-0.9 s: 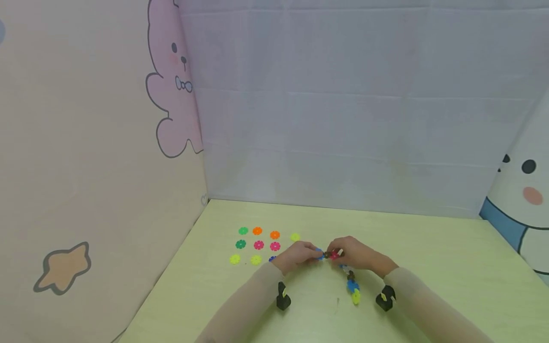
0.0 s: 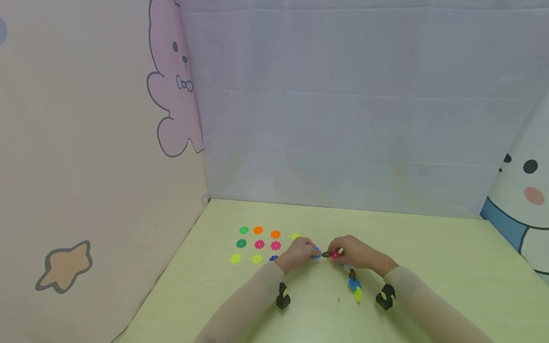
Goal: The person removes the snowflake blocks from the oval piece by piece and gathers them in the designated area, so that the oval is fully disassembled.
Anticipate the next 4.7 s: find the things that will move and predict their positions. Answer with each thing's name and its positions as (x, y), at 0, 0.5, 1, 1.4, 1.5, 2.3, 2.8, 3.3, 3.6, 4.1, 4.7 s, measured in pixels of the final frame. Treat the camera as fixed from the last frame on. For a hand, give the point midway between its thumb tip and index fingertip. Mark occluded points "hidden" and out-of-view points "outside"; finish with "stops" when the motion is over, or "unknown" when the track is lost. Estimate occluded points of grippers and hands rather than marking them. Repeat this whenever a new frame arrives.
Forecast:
light blue snowflake block: (317, 253) (312, 248) (310, 243) (311, 244) (310, 243) (312, 238) stops
left hand: (318, 252) (312, 248) (309, 243) (309, 244) (309, 244) (310, 238) (311, 242) (318, 252) (321, 253) (323, 255) (321, 259)

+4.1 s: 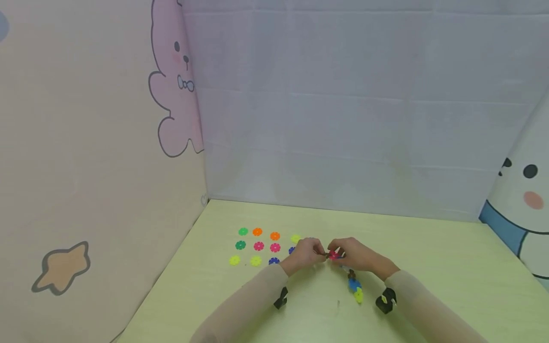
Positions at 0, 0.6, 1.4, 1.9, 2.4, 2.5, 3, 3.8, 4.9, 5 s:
brown snowflake block: (326, 255) (324, 258) (325, 256) (324, 255) (322, 255) (317, 258) (295, 256) (258, 267) (245, 273) (246, 272)
left hand: (324, 258) (321, 262) (326, 260) (325, 258) (322, 258) (319, 257) (296, 255) (260, 264) (248, 268) (248, 266)

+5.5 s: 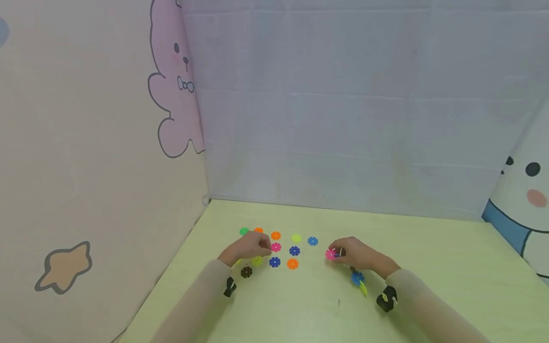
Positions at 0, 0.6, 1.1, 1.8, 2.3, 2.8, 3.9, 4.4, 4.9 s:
pink snowflake block: (329, 254) (328, 255) (328, 258) (325, 257) (324, 259) (322, 260) (319, 260) (316, 253) (313, 250)
left hand: (269, 254) (310, 257) (324, 258) (324, 258) (321, 260) (323, 260) (320, 258) (315, 251) (313, 251)

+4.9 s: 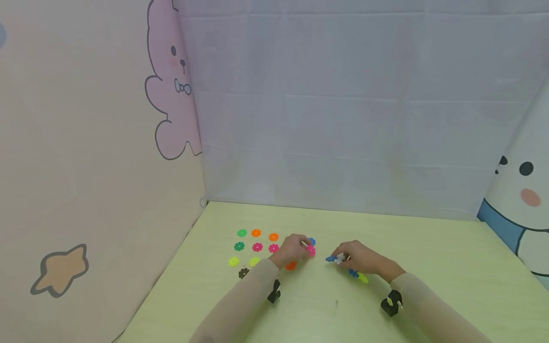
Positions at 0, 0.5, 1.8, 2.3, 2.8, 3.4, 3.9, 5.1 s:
chain of linked snowflake blocks: (351, 272) (349, 271) (347, 269) (345, 268) (345, 267) (341, 258) (338, 256) (336, 256)
blue snowflake block: (330, 259) (329, 258) (326, 255) (325, 255) (325, 254) (325, 254) (321, 254) (320, 254)
white snowflake block: (339, 258) (338, 258) (334, 256) (333, 254) (332, 254) (331, 253) (327, 254) (326, 255)
left hand: (310, 252) (310, 253) (314, 253) (319, 257) stops
right hand: (333, 262) (331, 262) (329, 258) (327, 257) (329, 255) (330, 255) (325, 255) (324, 255)

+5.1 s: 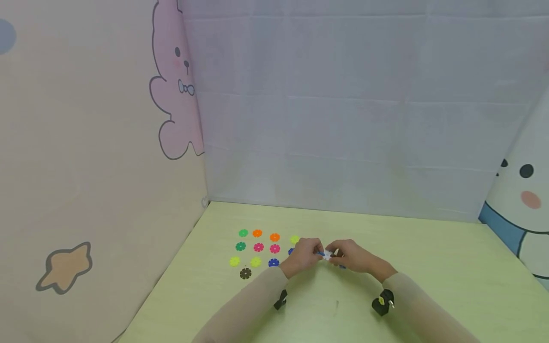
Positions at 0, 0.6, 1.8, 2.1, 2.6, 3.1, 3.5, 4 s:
blue snowflake block: (321, 254) (317, 253) (290, 274) (285, 277) stops
left hand: (321, 256) (316, 255) (289, 274) (285, 277) (283, 277) (284, 272) (294, 262) (308, 259)

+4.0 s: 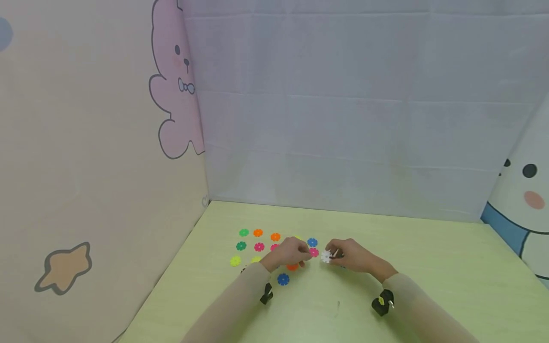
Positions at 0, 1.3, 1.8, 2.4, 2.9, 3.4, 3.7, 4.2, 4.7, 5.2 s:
white snowflake block: (325, 256) (322, 254) (318, 253) (317, 255) (313, 253) (309, 247) (306, 246) (310, 258) (313, 268) (314, 270)
left hand: (309, 259) (317, 255) (314, 254) (319, 254) (316, 254) (309, 246) (307, 246) (310, 258) (313, 267) (313, 269)

